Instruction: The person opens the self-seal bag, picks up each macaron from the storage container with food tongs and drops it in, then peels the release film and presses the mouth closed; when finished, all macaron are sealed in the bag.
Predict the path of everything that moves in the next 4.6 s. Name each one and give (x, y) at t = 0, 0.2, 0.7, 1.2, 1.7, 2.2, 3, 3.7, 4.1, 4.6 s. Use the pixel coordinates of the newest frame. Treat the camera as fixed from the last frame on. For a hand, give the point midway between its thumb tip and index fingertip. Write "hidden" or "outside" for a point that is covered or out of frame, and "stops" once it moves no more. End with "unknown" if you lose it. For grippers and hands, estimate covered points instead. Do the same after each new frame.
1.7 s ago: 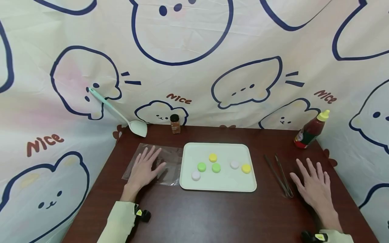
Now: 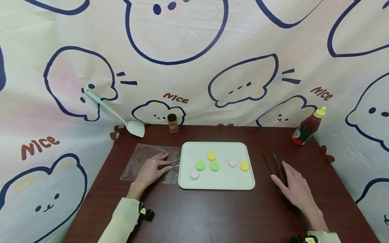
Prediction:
metal food tongs: (277, 173) (277, 173) (277, 173) (277, 173) (277, 173) (277, 173) (277, 170) (276, 162) (268, 169) (262, 176)
left hand: (167, 165) (167, 165) (167, 164) (167, 158) (169, 161) (169, 160) (167, 158) (164, 155) stops
right hand: (275, 169) (274, 169) (273, 169) (272, 168) (275, 166) (270, 170) (275, 169) (273, 165) (264, 173) (259, 179)

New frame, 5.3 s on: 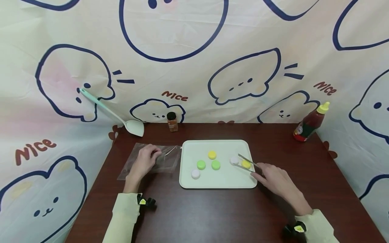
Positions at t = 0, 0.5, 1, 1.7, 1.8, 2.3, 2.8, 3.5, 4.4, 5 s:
metal food tongs: (252, 168) (251, 168) (250, 168) (239, 156) (231, 154) (197, 150) (191, 152) (186, 157) (184, 158) (173, 157)
pale lilac macaron: (234, 161) (234, 161) (234, 161) (222, 149) (214, 147) (180, 148) (174, 152) (169, 158) (168, 161) (156, 153)
right hand: (250, 172) (249, 172) (249, 173) (238, 165) (231, 162) (199, 156) (190, 157) (188, 162) (183, 163) (172, 164)

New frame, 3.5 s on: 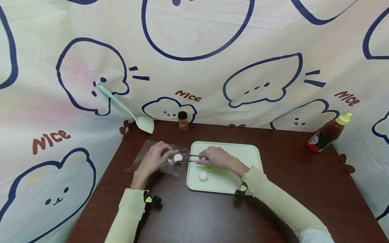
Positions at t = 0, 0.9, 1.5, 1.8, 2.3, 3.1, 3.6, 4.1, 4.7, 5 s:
metal food tongs: (196, 159) (193, 159) (182, 157) (180, 157) (180, 157) (175, 158) (185, 161) (209, 163) (235, 175) (254, 174)
pale lilac macaron: (178, 158) (176, 160) (165, 152) hidden hidden hidden hidden hidden hidden hidden
right hand: (197, 164) (192, 164) (181, 164) (178, 163) (175, 161) (172, 166) (181, 162) (207, 165) (233, 179) (252, 179)

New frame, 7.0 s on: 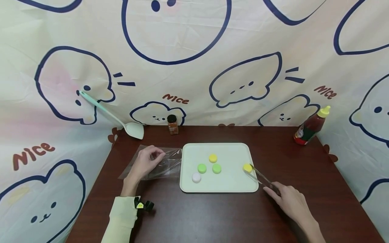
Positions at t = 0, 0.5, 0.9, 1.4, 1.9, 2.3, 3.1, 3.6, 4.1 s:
metal food tongs: (262, 180) (258, 178) (250, 170) (235, 162) (208, 161) (187, 161) (173, 159) (167, 159) (164, 159)
yellow macaron: (247, 168) (243, 166) (235, 159) (219, 154) (192, 156) (170, 160) (158, 157) (151, 156) hidden
right hand: (262, 187) (257, 184) (250, 177) (235, 171) (211, 169) (190, 167) (173, 163) (168, 163) (162, 162)

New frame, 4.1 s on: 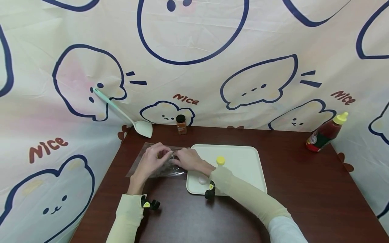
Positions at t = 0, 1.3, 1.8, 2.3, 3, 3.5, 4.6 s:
metal food tongs: (171, 159) (184, 159) (203, 161) (226, 171) (240, 178) stops
right hand: (169, 162) (180, 161) (201, 162) (225, 173) (237, 180) (240, 181) (242, 180)

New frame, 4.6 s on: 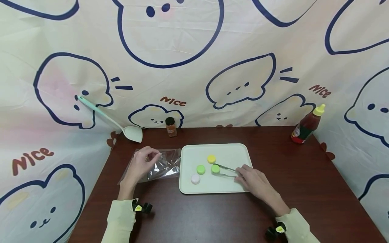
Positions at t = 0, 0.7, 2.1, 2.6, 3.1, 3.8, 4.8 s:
metal food tongs: (232, 173) (231, 171) (181, 160) (171, 163) (166, 163) (164, 165) (175, 164)
green macaron: (216, 169) (214, 166) (165, 163) (154, 165) (152, 168) (148, 172) (148, 173)
right hand: (232, 176) (231, 173) (182, 164) (171, 165) (164, 167) (164, 168) (173, 165)

